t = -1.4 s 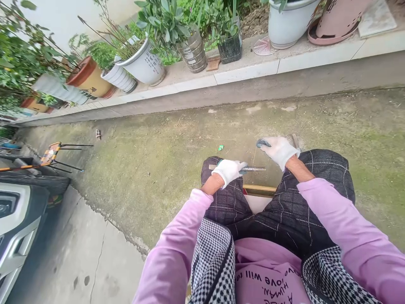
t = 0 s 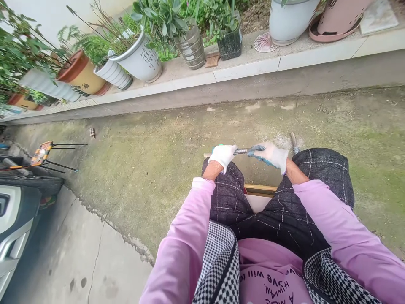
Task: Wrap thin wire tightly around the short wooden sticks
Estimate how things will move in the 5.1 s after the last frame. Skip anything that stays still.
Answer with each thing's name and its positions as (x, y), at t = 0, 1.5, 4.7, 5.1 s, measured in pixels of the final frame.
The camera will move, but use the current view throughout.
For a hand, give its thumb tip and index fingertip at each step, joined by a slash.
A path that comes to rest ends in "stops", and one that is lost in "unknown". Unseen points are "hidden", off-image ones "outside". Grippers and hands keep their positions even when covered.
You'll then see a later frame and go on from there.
long wire-wrapped wooden stick: (233, 153) (239, 164) (220, 146) (237, 151)
left hand: (232, 153)/(233, 152) (236, 168)/(236, 166) (231, 145)/(230, 148) (250, 154)/(245, 156)

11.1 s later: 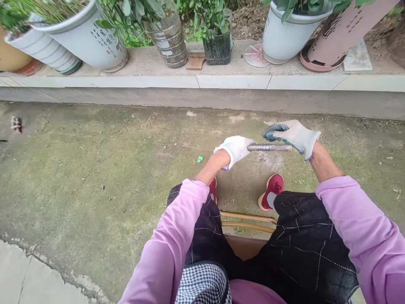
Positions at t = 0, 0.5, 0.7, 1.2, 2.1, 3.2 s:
long wire-wrapped wooden stick: (253, 148) (253, 134) (253, 129) (251, 124) (252, 146) (250, 146)
short stick wound with wire: (248, 158) (234, 158) (236, 154) (245, 149) hidden (269, 154)
left hand: (249, 150)/(249, 151) (257, 144)/(251, 144) (256, 139)/(250, 139) (255, 134)/(250, 135) (246, 149)/(246, 145) (248, 153)/(251, 148)
right hand: (267, 135)/(265, 136) (267, 124)/(268, 123) (259, 136)/(258, 132) (252, 142)/(252, 142) (262, 135)/(261, 137) (261, 144)/(259, 145)

